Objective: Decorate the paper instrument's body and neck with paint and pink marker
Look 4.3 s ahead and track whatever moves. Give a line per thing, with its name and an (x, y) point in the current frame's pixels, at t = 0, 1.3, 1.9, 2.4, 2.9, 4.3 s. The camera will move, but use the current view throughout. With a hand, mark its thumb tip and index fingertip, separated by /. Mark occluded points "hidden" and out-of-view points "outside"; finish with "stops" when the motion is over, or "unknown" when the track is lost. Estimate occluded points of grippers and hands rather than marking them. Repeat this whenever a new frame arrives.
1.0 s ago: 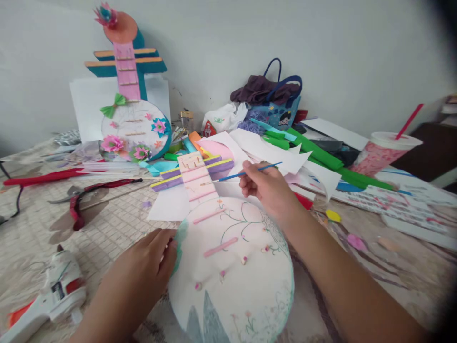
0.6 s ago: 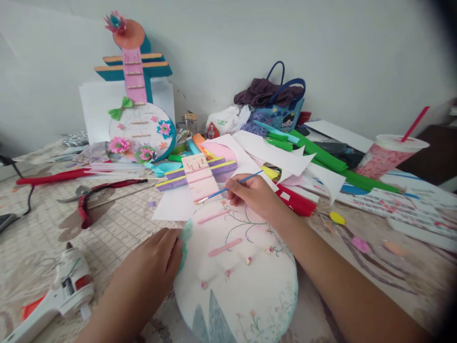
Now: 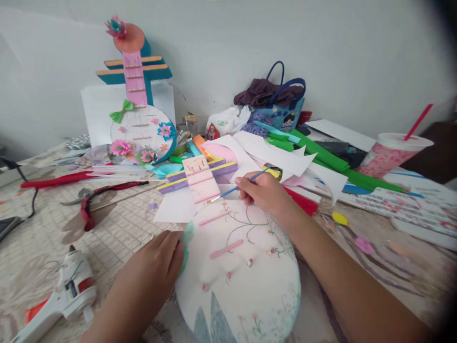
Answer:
blue paintbrush: (238, 188) (237, 186) (237, 186) (250, 181) (256, 175) (231, 188)
right hand: (235, 179)/(240, 193) (234, 177)/(239, 193) (235, 177)/(240, 192) (241, 175)/(245, 192) (250, 167)/(252, 185) (226, 184)/(229, 194)

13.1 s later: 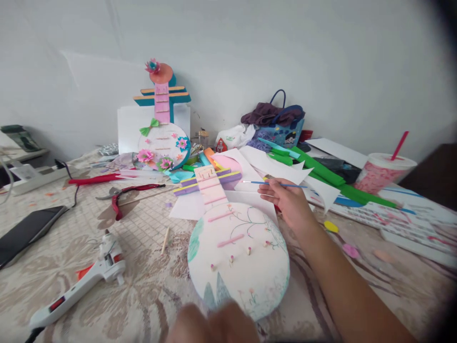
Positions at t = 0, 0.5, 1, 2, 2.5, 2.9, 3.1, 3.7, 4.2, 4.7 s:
blue paintbrush: (275, 184) (267, 191) (272, 191) (270, 207) (264, 197) (269, 198) (269, 198) (278, 179) (276, 182) (275, 195)
white paper instrument with purple and yellow pegs: (233, 240) (229, 242) (216, 235) (197, 220) (211, 235) (215, 234) (217, 237) (219, 241) stops
right hand: (269, 179)/(267, 183) (260, 184)/(253, 190) (275, 187)/(266, 185) (256, 203)/(247, 200) (261, 199)/(256, 199) (266, 192)/(255, 199) (276, 190)/(256, 202) (323, 177)/(284, 174) (314, 179)/(278, 178) (375, 204)/(260, 180)

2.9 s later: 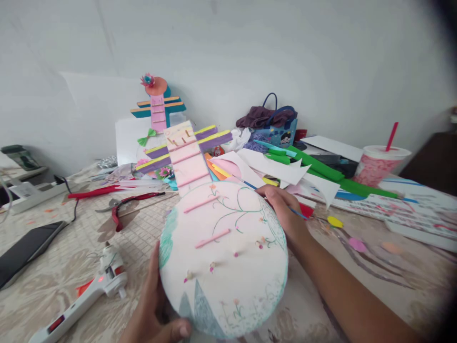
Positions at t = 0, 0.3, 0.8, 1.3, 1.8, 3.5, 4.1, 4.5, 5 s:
blue paintbrush: (268, 195) (268, 195) (275, 176) (273, 179) (272, 191) (277, 172) (271, 180) (272, 183) (262, 193)
white paper instrument with purple and yellow pegs: (216, 236) (219, 239) (222, 243) stops
left hand: (190, 314)/(157, 246) (189, 310)/(164, 245) (191, 289)/(174, 245) (195, 284)/(178, 245) (197, 282)/(193, 266) unknown
right hand: (265, 190)/(254, 198) (273, 187)/(255, 200) (318, 171)/(280, 171) (310, 173)/(275, 175) (370, 190)/(257, 177) (342, 179)/(280, 152) (322, 186)/(274, 162) (271, 193)/(266, 171) (258, 206)/(253, 197)

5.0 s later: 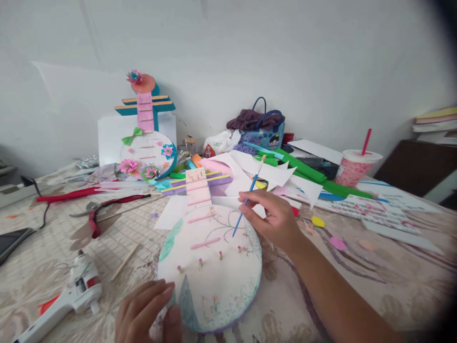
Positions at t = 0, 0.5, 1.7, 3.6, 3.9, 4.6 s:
blue paintbrush: (248, 195) (248, 204) (247, 205) (253, 209) (261, 212) (258, 213)
left hand: (170, 297)/(170, 290) (158, 296)/(145, 298) (159, 292)/(158, 289) unknown
right hand: (244, 208)/(240, 199) (243, 216)/(236, 210) (242, 229)/(248, 210) (238, 239)/(243, 243) (246, 237)/(239, 244) (241, 243)/(242, 252)

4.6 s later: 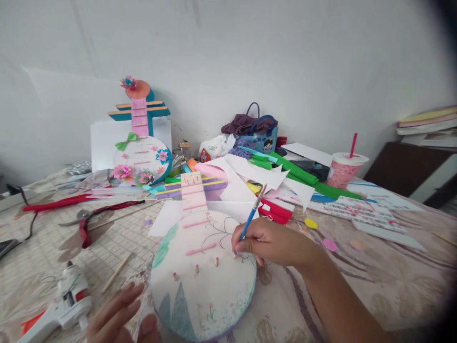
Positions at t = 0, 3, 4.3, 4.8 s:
blue paintbrush: (251, 217) (244, 211) (241, 206) (239, 208)
left hand: (147, 305)/(140, 306) (71, 288)/(94, 313) (174, 280)/(172, 265) (175, 278)/(171, 263)

